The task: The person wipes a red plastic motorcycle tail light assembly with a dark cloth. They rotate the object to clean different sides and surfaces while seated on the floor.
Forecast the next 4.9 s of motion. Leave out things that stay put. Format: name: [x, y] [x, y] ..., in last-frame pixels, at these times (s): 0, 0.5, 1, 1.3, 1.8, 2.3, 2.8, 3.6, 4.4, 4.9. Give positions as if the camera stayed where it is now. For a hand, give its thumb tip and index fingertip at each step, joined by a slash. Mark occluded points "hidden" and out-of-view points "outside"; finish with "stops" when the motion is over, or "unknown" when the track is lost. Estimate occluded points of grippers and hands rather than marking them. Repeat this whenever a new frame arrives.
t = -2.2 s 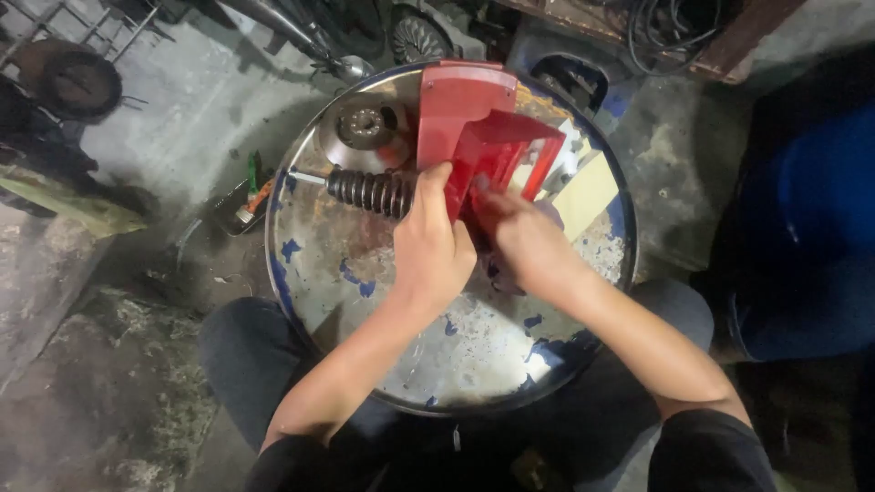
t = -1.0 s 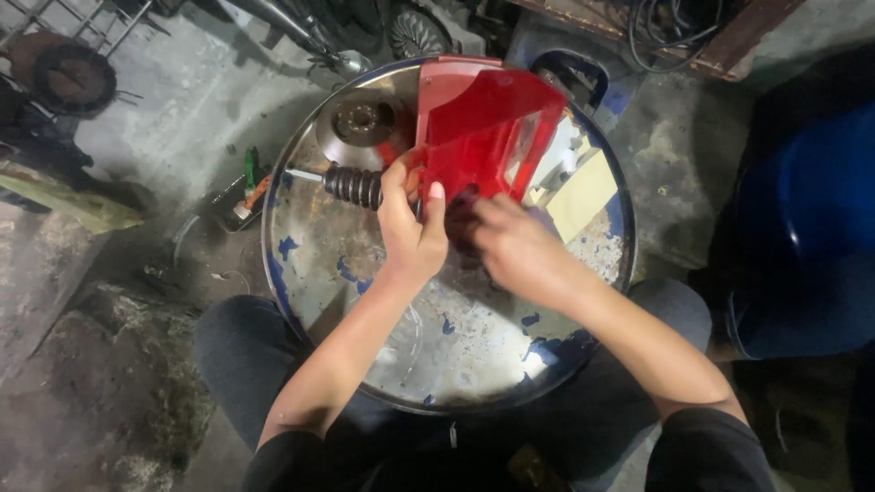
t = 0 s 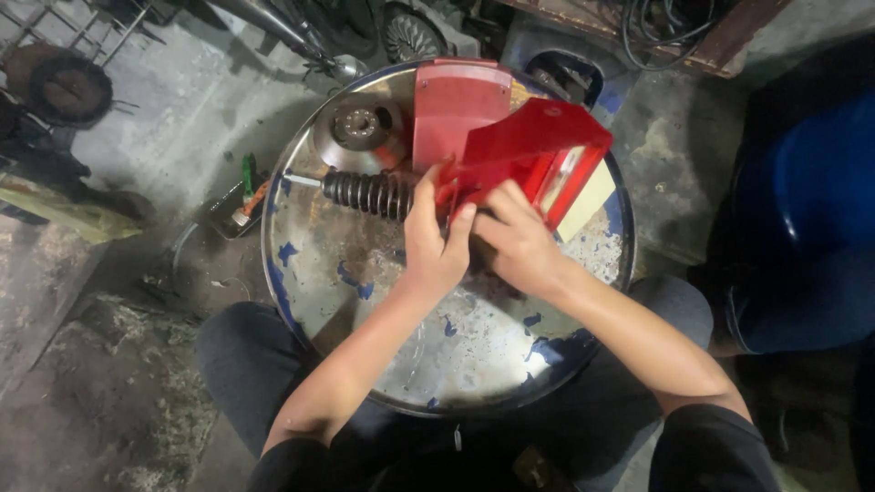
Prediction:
translucent red tail light lens: [526, 167] [493, 155] [514, 164] [542, 172] [543, 179] [510, 176] [505, 166] [507, 178] [533, 192] [526, 194]
dark purple cloth: [485, 257] [475, 258] [484, 272] [494, 267] [494, 267] [472, 287] [472, 285] [474, 286] [482, 289] [468, 295]
left hand: [474, 204]/[448, 162] [434, 185]/[421, 146] [461, 199]/[449, 157] [483, 209]/[470, 165] [483, 214]/[478, 169] [461, 187]/[444, 150] [443, 200]/[443, 145] [453, 217]/[454, 157] [470, 213]/[478, 163] [457, 204]/[469, 161]
right hand: [461, 222]/[460, 227] [463, 234]/[445, 211] [464, 213]/[462, 198] [482, 200]/[490, 184] [489, 200]/[498, 184] [456, 229]/[458, 218] [449, 244]/[456, 225] [459, 241]/[463, 223] [477, 217]/[485, 197] [460, 238]/[463, 220]

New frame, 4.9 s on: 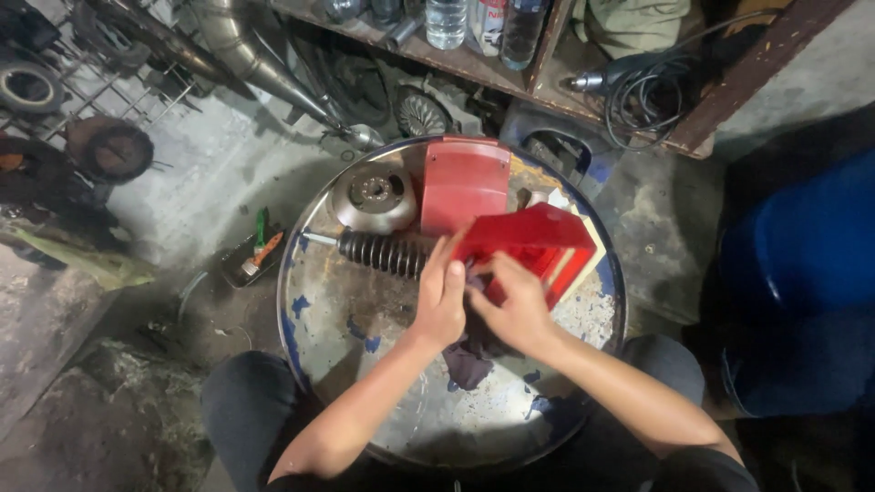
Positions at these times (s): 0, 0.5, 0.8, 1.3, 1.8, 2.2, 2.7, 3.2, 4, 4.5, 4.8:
translucent red tail light lens: [525, 251] [518, 246] [514, 247] [498, 249] [496, 236] [503, 251] [509, 255] [474, 233] [501, 245] [484, 226] [493, 235]
dark purple cloth: [473, 344] [471, 345] [477, 341] [469, 346] [469, 344] [482, 331] [486, 331] [463, 334] [482, 329] [476, 323] [478, 323]
left hand: [465, 259]/[476, 223] [455, 267]/[467, 224] [450, 255]/[463, 225] [448, 239]/[454, 213] [444, 242]/[443, 211] [455, 261]/[453, 223] [462, 267]/[462, 227] [421, 238]/[421, 203] [457, 246]/[456, 220] [440, 232]/[434, 204] [452, 253]/[448, 216]
right hand: [466, 291]/[469, 274] [462, 285]/[467, 268] [467, 281]/[469, 262] [461, 296]/[461, 282] [461, 288]/[469, 266] [466, 254]/[465, 249] [471, 248]/[470, 243] [450, 279]/[454, 272] [471, 253]/[475, 254] [480, 262]/[483, 247] [472, 245]/[487, 247]

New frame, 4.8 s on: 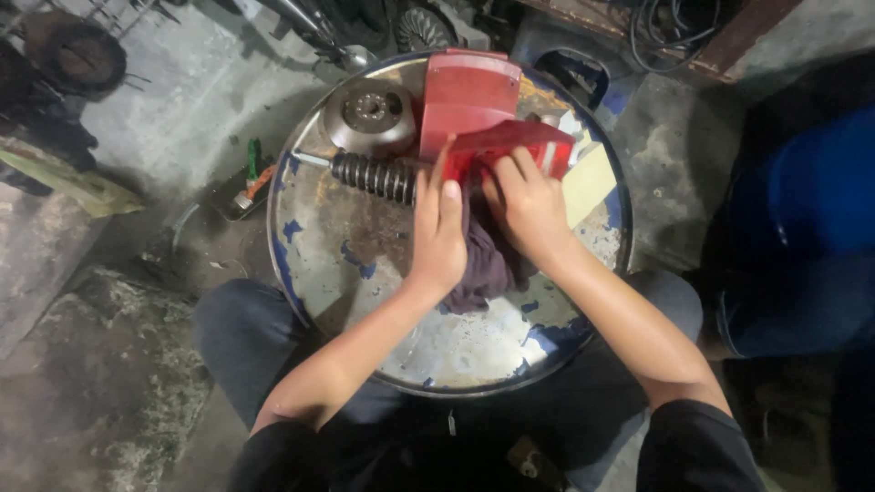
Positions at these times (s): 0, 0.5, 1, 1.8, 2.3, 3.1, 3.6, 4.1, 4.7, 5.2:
translucent red tail light lens: [506, 161] [504, 153] [507, 161] [512, 168] [520, 165] [517, 163] [514, 168] [513, 163] [481, 157] [419, 154]
dark purple cloth: [483, 260] [484, 267] [486, 272] [485, 276] [493, 269] [488, 277] [486, 280] [490, 270] [472, 275] [492, 261]
left hand: [459, 182]/[455, 140] [458, 185]/[452, 139] [460, 191]/[459, 141] [461, 190]/[464, 142] [471, 198]/[474, 144] [470, 201]/[470, 149] [469, 198]/[468, 149] [464, 200]/[465, 148] [423, 165]/[428, 128] [347, 136]/[366, 114]
right hand: [480, 175]/[496, 178] [479, 184]/[490, 188] [461, 216]/[477, 211] [472, 215]/[478, 203] [493, 193]/[496, 172] [476, 214]/[485, 199] [484, 217]/[484, 203] [487, 196]/[494, 181] [481, 244]/[474, 228] [542, 221]/[538, 213]

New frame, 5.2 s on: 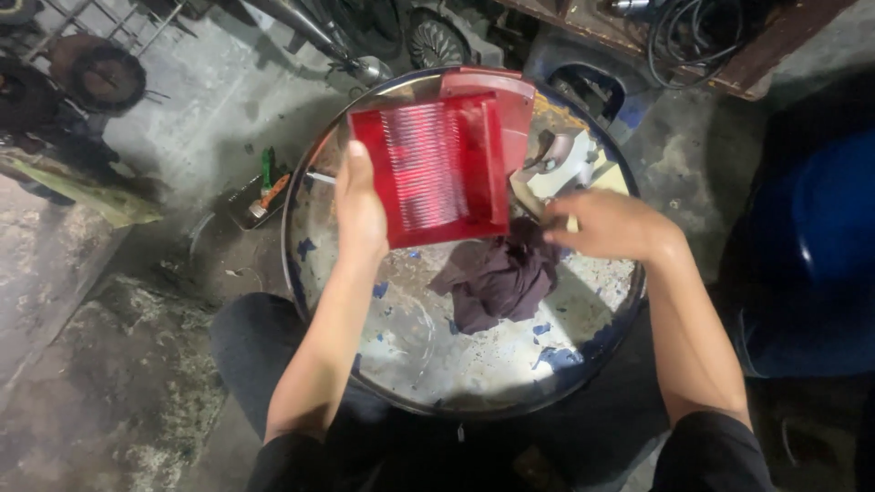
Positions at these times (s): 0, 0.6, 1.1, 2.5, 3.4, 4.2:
translucent red tail light lens: [431, 169] [529, 146] [573, 152] [561, 187] [554, 178] [554, 178]
opaque red tail light housing: [503, 109] [503, 109] [503, 109] [503, 109] [472, 120] [430, 103]
left hand: [359, 151]/[378, 128] [431, 167]/[444, 141] [439, 176]/[437, 147] [405, 160]/[397, 127] [447, 186]/[437, 158] [421, 174]/[412, 155]
right hand: [554, 235]/[550, 226] [575, 182]/[577, 106] [556, 203]/[595, 108] [550, 203]/[559, 127] [501, 109]/[513, 93] [499, 70]/[509, 45]

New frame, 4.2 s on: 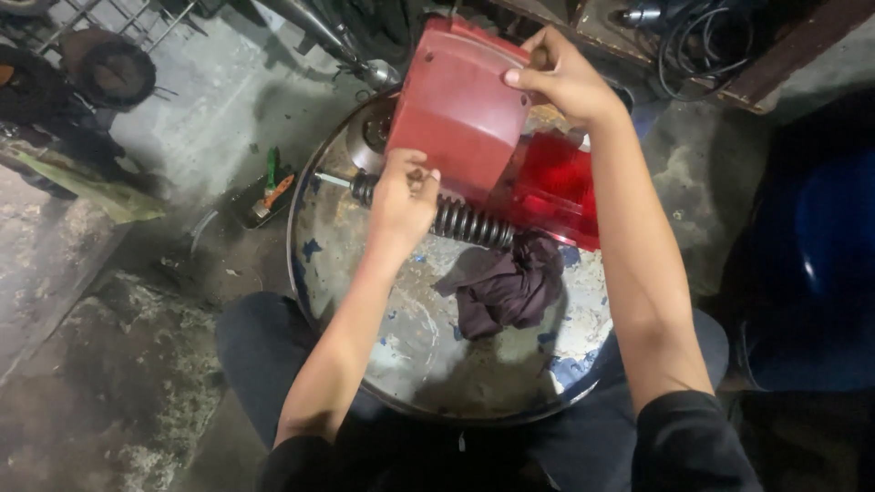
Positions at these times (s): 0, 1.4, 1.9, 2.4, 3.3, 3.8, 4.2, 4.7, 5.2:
opaque red tail light housing: [458, 112] [451, 166] [450, 166] [455, 161] [465, 158] [474, 167] [481, 161] [491, 170] [486, 177]
dark purple cloth: [506, 284] [506, 284] [494, 295] [489, 193] [484, 237] [498, 242] [469, 221] [485, 225] [518, 215]
left hand: [432, 179]/[423, 159] [371, 126]/[390, 139] [384, 118]/[389, 135] [384, 133]/[419, 140] [381, 148]/[417, 157] [388, 150]/[425, 161] [402, 154]/[444, 171] [409, 152]/[457, 174] [392, 149]/[434, 162]
right hand: [513, 79]/[523, 55] [517, 274]/[554, 234] [540, 294]/[527, 265] [516, 184]/[498, 147] [475, 197]/[483, 213] [522, 201]/[495, 191] [475, 234]/[458, 212] [504, 234]/[478, 209] [543, 203]/[517, 178]

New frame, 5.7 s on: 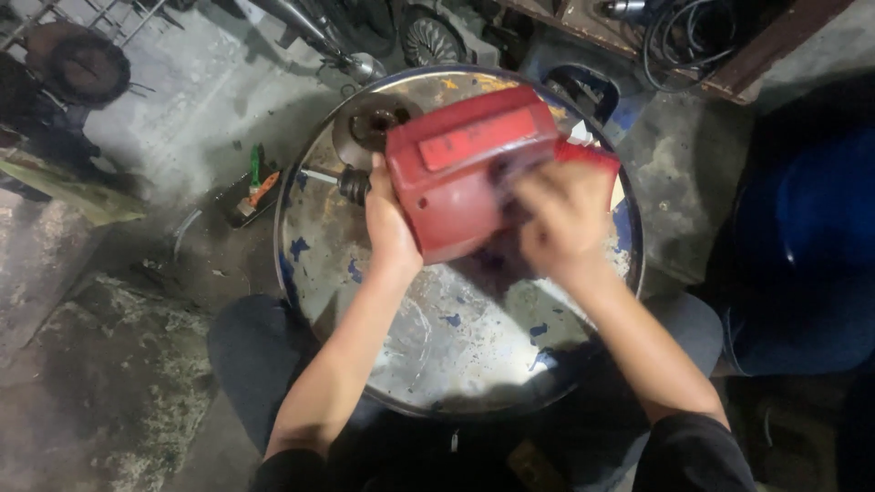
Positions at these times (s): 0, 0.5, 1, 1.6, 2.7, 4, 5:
dark purple cloth: [509, 212] [508, 211] [541, 199] [519, 223] [515, 233] stops
left hand: [372, 146]/[412, 160] [380, 154]/[413, 157] [375, 153]/[428, 170] [407, 179]/[413, 167] [407, 188]/[427, 210] [387, 177]/[415, 201] [403, 188]/[418, 185]
right hand: [542, 203]/[513, 178] [530, 199]/[510, 181] [576, 163]/[575, 148] [555, 147]/[552, 124] [555, 167]/[548, 152] [545, 190]/[538, 174] [548, 198]/[546, 179]

